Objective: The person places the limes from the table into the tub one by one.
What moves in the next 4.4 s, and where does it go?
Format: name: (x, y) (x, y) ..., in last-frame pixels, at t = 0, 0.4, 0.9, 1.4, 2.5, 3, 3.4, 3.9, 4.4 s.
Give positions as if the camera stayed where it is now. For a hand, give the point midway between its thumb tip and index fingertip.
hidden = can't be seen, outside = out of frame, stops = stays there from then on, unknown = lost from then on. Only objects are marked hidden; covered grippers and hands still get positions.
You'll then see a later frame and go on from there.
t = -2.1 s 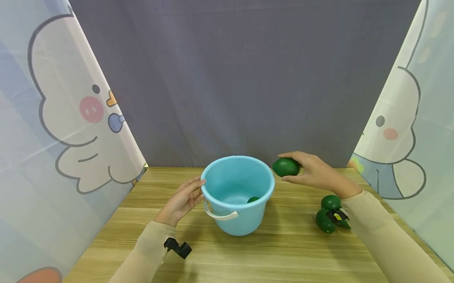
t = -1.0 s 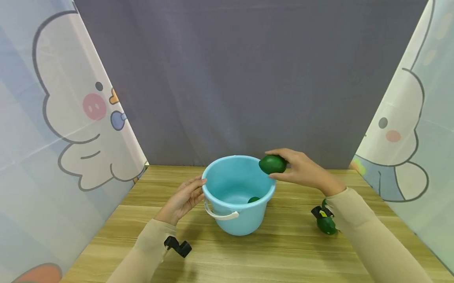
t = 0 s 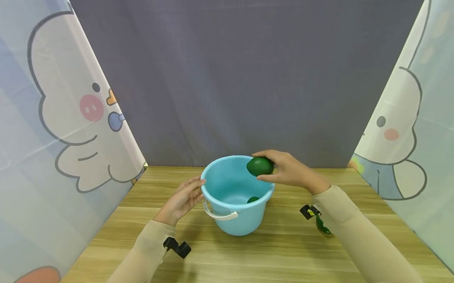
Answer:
green lime: (260, 167) (257, 168) (255, 170) (223, 199) stops
right hand: (257, 170) (253, 172) (251, 173) (252, 173) (279, 174) (290, 178) (297, 180) (305, 184) (311, 190)

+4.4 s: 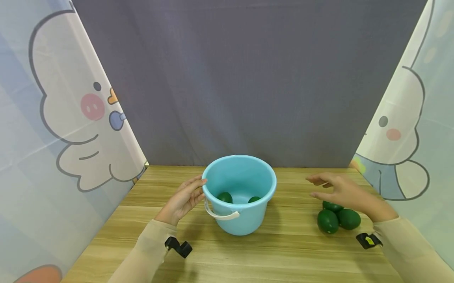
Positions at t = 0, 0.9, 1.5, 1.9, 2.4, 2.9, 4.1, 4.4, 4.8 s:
right hand: (312, 190) (324, 202) (338, 206) (345, 209) (350, 214) (349, 218) stops

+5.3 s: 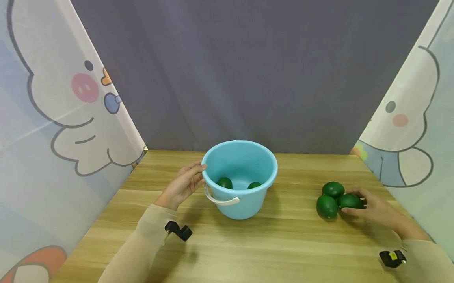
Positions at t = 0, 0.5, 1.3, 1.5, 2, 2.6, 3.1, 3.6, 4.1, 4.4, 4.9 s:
green lime: (350, 204) (352, 202) (353, 198) (354, 197) (354, 194) (352, 191) (346, 187) (340, 184) (337, 180) (333, 177) (328, 174)
right hand: (351, 204) (353, 203) (354, 200) (354, 199) (355, 196) (353, 192) (347, 188) (341, 185) (338, 182) (334, 179) (329, 176)

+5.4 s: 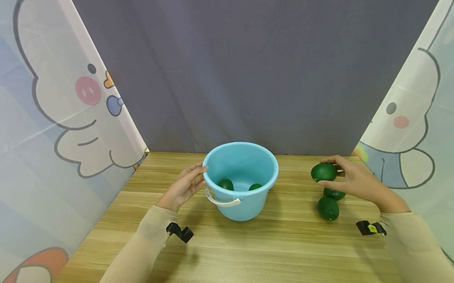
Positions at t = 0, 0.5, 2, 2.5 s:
green lime: (324, 173) (320, 169) (302, 160) (295, 157)
right hand: (324, 175) (320, 171) (302, 162) (294, 159)

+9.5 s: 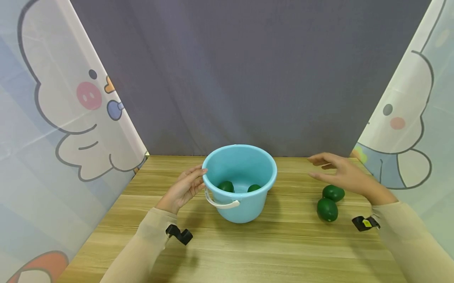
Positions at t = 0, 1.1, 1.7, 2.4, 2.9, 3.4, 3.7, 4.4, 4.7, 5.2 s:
right hand: (313, 169) (333, 181) (336, 185) (337, 188) stops

